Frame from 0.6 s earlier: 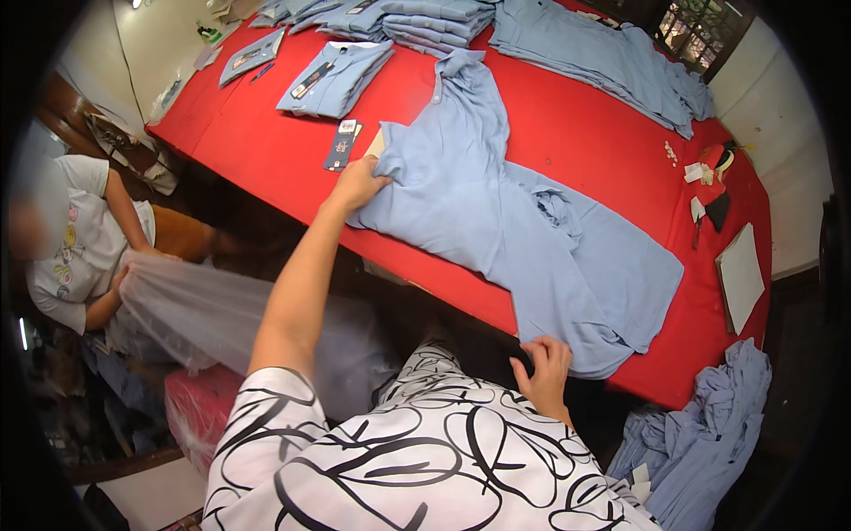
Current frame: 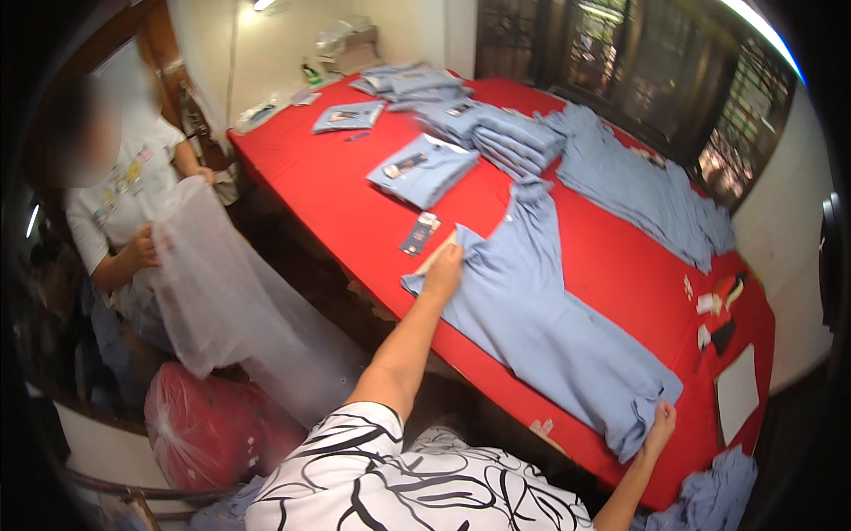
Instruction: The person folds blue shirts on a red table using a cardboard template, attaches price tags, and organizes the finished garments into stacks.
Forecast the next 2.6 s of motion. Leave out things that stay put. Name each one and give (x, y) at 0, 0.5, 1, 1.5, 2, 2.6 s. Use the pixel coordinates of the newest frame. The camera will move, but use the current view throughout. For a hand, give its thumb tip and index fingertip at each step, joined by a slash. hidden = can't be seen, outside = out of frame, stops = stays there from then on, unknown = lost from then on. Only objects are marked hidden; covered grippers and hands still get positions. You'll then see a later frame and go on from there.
light blue long-sleeved shirt: (545, 323) (539, 317) (543, 318) (526, 316) (521, 319) (547, 331)
right hand: (658, 407)/(657, 405) (635, 400)/(651, 390) (649, 398)/(666, 388) (606, 297)/(607, 289) (556, 205)/(553, 200) (585, 394)/(575, 379)

